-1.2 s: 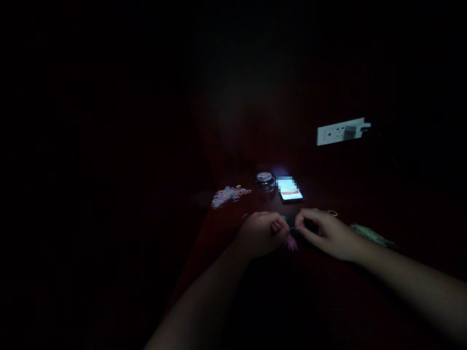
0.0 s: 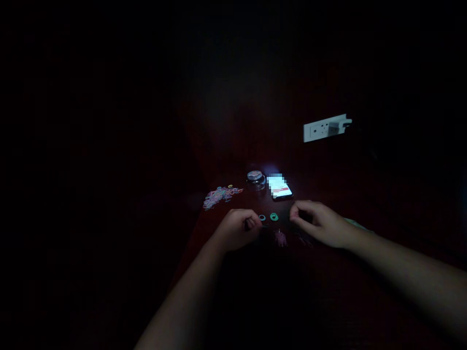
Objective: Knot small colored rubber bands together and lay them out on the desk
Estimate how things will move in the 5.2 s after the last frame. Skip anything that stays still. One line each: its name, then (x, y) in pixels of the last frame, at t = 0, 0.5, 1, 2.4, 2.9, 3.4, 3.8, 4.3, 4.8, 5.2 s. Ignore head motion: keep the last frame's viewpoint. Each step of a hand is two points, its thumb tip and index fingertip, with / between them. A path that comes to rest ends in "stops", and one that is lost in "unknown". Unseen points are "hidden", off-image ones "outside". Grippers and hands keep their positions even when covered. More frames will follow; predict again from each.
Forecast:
small blue rubber band: (263, 227) (251, 234) hidden hidden hidden hidden hidden hidden hidden hidden
small blue rubber band: hidden hidden hidden (240, 213) (272, 219) (280, 226) (281, 227) (281, 225) (257, 225) (256, 227)
left hand: (257, 230)/(260, 230) (247, 234)/(250, 233) (249, 232)/(254, 232) (237, 213)/(237, 215) (267, 218)/(266, 219) (277, 227)/(276, 226) (276, 228)/(277, 228) (273, 226)/(274, 226) (254, 225)/(255, 225) (254, 226)/(256, 225)
right hand: (290, 219)/(294, 223) (292, 220)/(296, 222) (291, 220)/(295, 222) (291, 221)/(294, 223) (287, 223)/(284, 222) (285, 224)/(285, 228) (285, 224)/(286, 227) (286, 223)/(288, 227) (292, 217)/(292, 219) (291, 217)/(291, 219)

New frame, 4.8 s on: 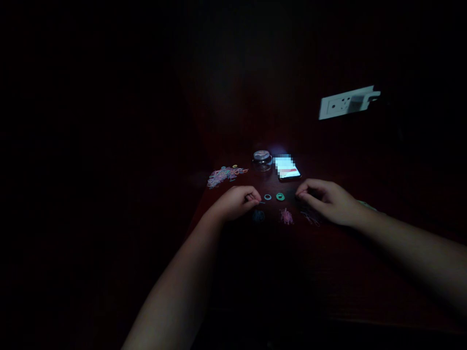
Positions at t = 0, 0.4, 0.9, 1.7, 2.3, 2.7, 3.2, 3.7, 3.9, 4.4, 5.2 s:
left hand: (259, 203)/(260, 203) (259, 204)/(261, 204) (257, 205)/(261, 203) (254, 210)/(263, 211) (254, 212)/(262, 211) (253, 212)/(261, 210) (255, 209)/(261, 209) (251, 202)/(255, 199) (234, 192)/(235, 185) (239, 186)/(234, 181) (251, 197)/(250, 191)

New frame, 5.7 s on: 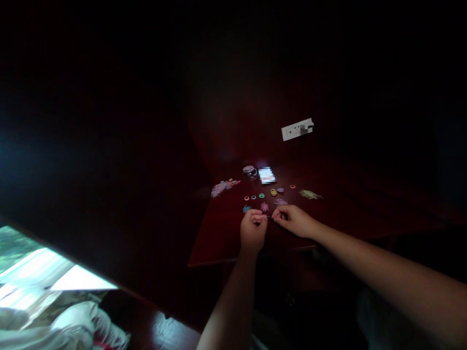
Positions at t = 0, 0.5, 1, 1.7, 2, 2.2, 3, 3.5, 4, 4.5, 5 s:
small blue rubber band: (269, 217) (273, 221) (274, 222) stops
left hand: (266, 219)/(263, 215) (273, 223)/(269, 219) (272, 223)/(269, 219) (273, 222)/(273, 222) stops

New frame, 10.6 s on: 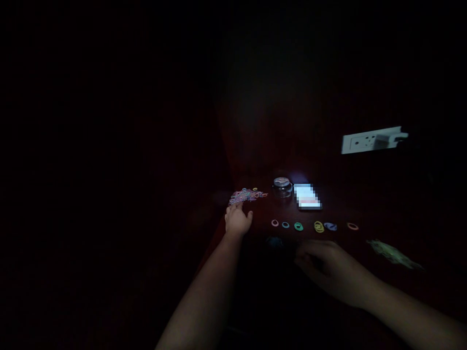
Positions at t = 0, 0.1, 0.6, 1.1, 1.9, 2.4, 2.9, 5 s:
small purple rubber band: hidden hidden (281, 213) (301, 225) (331, 239) hidden hidden hidden
left hand: (250, 212)/(243, 204) (250, 210)/(247, 202) (276, 212)/(275, 211) (297, 224)/(294, 222) (295, 226)/(296, 226) (270, 217)/(272, 213) (260, 215)/(256, 207) (257, 206)/(257, 204)
right hand: (299, 259)/(303, 269) (302, 250)/(309, 260) (306, 236)/(304, 232) (306, 230)/(302, 229) (335, 237)/(333, 241) (333, 243)/(330, 248) (333, 241)/(329, 246) (325, 230)/(325, 233)

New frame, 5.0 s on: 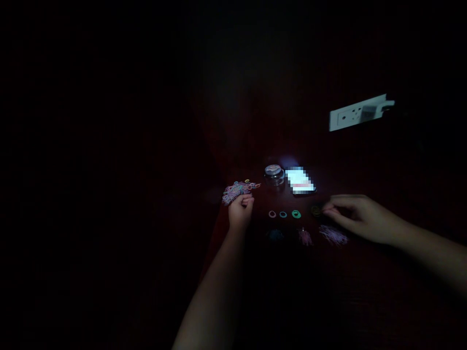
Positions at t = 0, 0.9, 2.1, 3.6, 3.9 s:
small blue rubber band: hidden (292, 206) (314, 218) (267, 231) hidden
left hand: (253, 199)/(252, 197) (287, 208)/(288, 208) (312, 224)/(311, 222) (262, 233)/(265, 233) (257, 229)/(262, 228)
right hand: (326, 216)/(326, 218) (318, 221)/(311, 213) (318, 219)/(316, 219) (321, 215)/(321, 218) (321, 213)/(321, 217)

